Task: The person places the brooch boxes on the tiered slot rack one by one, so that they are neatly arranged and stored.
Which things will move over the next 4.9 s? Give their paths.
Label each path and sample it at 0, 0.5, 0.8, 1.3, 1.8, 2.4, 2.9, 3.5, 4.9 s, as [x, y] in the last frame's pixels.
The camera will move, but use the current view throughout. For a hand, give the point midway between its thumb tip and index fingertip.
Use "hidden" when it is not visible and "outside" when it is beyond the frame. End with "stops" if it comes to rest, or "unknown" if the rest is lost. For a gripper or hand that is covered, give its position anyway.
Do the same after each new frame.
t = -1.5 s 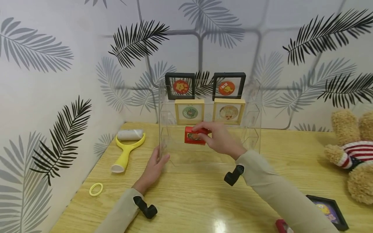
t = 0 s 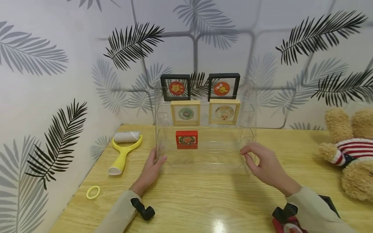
black box with purple and yellow brooch: [326, 206] [326, 206] [326, 206] [324, 210] [322, 209] [321, 198] [301, 177] [260, 155] [224, 139]
right hand: [239, 152] [279, 169] [293, 181] [300, 189] [300, 186] [304, 176] [292, 158] [256, 145] [222, 133]

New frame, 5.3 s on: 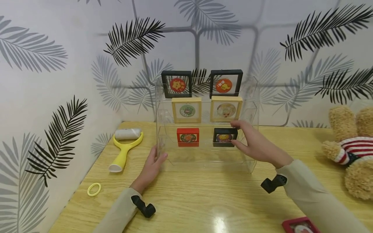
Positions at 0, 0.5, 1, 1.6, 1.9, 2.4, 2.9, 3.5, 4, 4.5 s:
pink box with flower brooch: [302, 229] [302, 229] [302, 229] [302, 229] [298, 228] [286, 216] [254, 201] [214, 166] [197, 154] [191, 161]
right hand: [229, 131] [256, 152] [276, 186] [285, 210] [285, 209] [274, 195] [246, 184] [213, 157] [196, 149] [191, 155]

